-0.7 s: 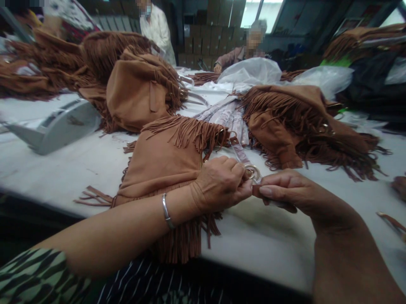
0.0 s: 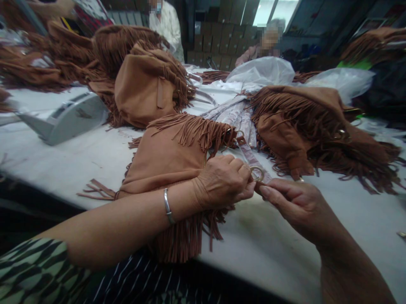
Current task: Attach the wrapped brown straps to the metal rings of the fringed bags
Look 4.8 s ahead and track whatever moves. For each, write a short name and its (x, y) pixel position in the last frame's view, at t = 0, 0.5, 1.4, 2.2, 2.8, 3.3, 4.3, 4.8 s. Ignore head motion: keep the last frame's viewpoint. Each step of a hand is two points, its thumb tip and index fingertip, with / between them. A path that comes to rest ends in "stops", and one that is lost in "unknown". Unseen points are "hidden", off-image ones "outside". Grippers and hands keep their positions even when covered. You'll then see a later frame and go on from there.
left hand: (254, 180)/(244, 175) (252, 177)/(241, 175) (251, 179)/(240, 172) (253, 178)/(249, 171) (254, 176)/(250, 169) (255, 177)/(253, 164) (246, 189)/(249, 183) (247, 182)/(245, 176)
right hand: (259, 188)/(263, 203) (259, 184)/(265, 196) (258, 183)/(258, 191) (258, 190)/(260, 198) (257, 188)/(264, 202) (259, 185)/(262, 199) (262, 193)/(265, 209) (257, 178)/(256, 192)

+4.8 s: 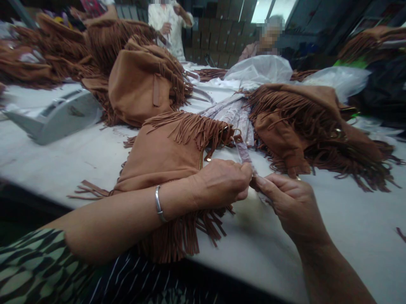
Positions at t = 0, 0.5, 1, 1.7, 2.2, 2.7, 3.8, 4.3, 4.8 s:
brown fringed suede bag: (165, 166) (165, 166) (166, 164) (164, 163) (165, 163) (164, 168) (183, 174) (167, 145) outside
wrapped brown strap: (245, 155) (252, 160) (253, 160) (251, 159) (252, 166) (257, 171) (271, 170) hidden hidden
left hand: (243, 182)/(242, 176) (248, 197)/(242, 187) (247, 205)/(241, 194) (243, 198)/(238, 195) (241, 217)/(243, 207) (241, 232)/(241, 218) (207, 186)/(203, 171) (200, 181)/(186, 170) outside
right hand: (254, 178)/(253, 192) (260, 177)/(264, 196) (254, 181)/(265, 201) (256, 189)/(258, 203) (262, 198)/(265, 214) (260, 211)/(268, 223) (287, 163)/(284, 171) unknown

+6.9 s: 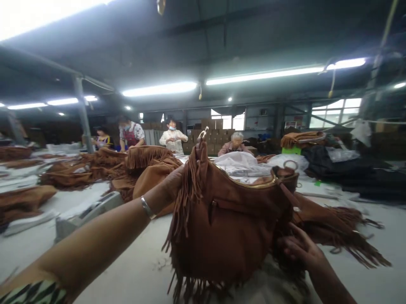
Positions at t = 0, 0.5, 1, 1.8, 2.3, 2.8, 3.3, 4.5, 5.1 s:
brown fringed suede bag: (232, 228) (215, 256) (197, 287) outside (200, 286) (201, 253) (201, 236) outside outside
wrapped brown strap: hidden hidden hidden hidden hidden hidden (223, 194) (378, 272) outside

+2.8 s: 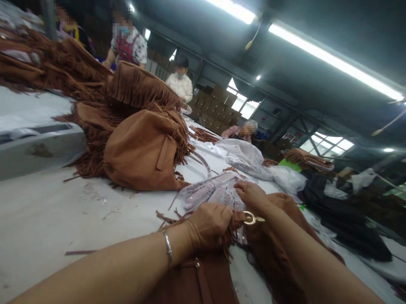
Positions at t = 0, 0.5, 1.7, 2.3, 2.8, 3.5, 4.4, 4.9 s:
brown fringed suede bag: (193, 283) (199, 257) hidden hidden outside outside outside outside
wrapped brown strap: hidden (230, 193) hidden hidden outside outside outside outside
left hand: (227, 228)/(230, 219) (227, 215)/(225, 214) unknown
right hand: (234, 188)/(232, 188) (219, 180)/(219, 178) unknown

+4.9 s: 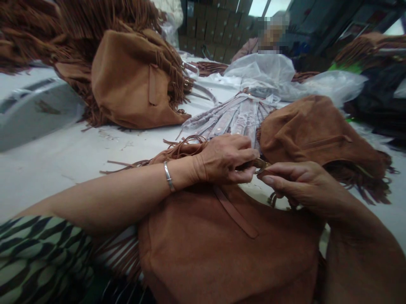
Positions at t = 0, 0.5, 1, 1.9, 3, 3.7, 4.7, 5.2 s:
brown fringed suede bag: (225, 249) (227, 249) (226, 247) (226, 244) (226, 245) (227, 250) (220, 246) (243, 275)
wrapped brown strap: (277, 187) (276, 186) (279, 189) (257, 176) (267, 174) (267, 174) (272, 173) (330, 197)
left hand: (253, 168)/(254, 159) (256, 176)/(260, 158) (256, 174)/(251, 166) (250, 168)/(249, 158) (258, 173)/(248, 165) (256, 185)/(248, 173) (259, 182)/(247, 173) (279, 133)/(259, 140)
right hand: (260, 176)/(258, 182) (264, 171)/(259, 177) (263, 170)/(256, 174) (251, 173)/(257, 185) (259, 165)/(266, 179) (263, 170)/(268, 180) (280, 159)/(277, 173) (340, 220)/(345, 221)

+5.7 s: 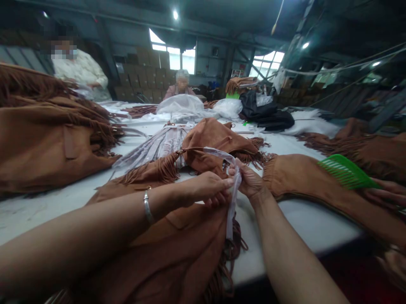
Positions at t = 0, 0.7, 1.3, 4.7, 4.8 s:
brown fringed suede bag: (162, 249) (162, 249) (162, 249) (162, 249) (171, 244)
wrapped brown strap: (235, 169) (230, 165) (219, 161) (239, 165) (239, 168)
left hand: (237, 179)/(227, 196) (231, 191)/(229, 196) (229, 179)/(221, 182) (227, 177)/(220, 182) (235, 196)/(225, 199)
right hand: (235, 157)/(236, 167) (230, 158)/(230, 165) (224, 161)/(222, 168) (255, 145)/(241, 157) (253, 147)/(250, 154)

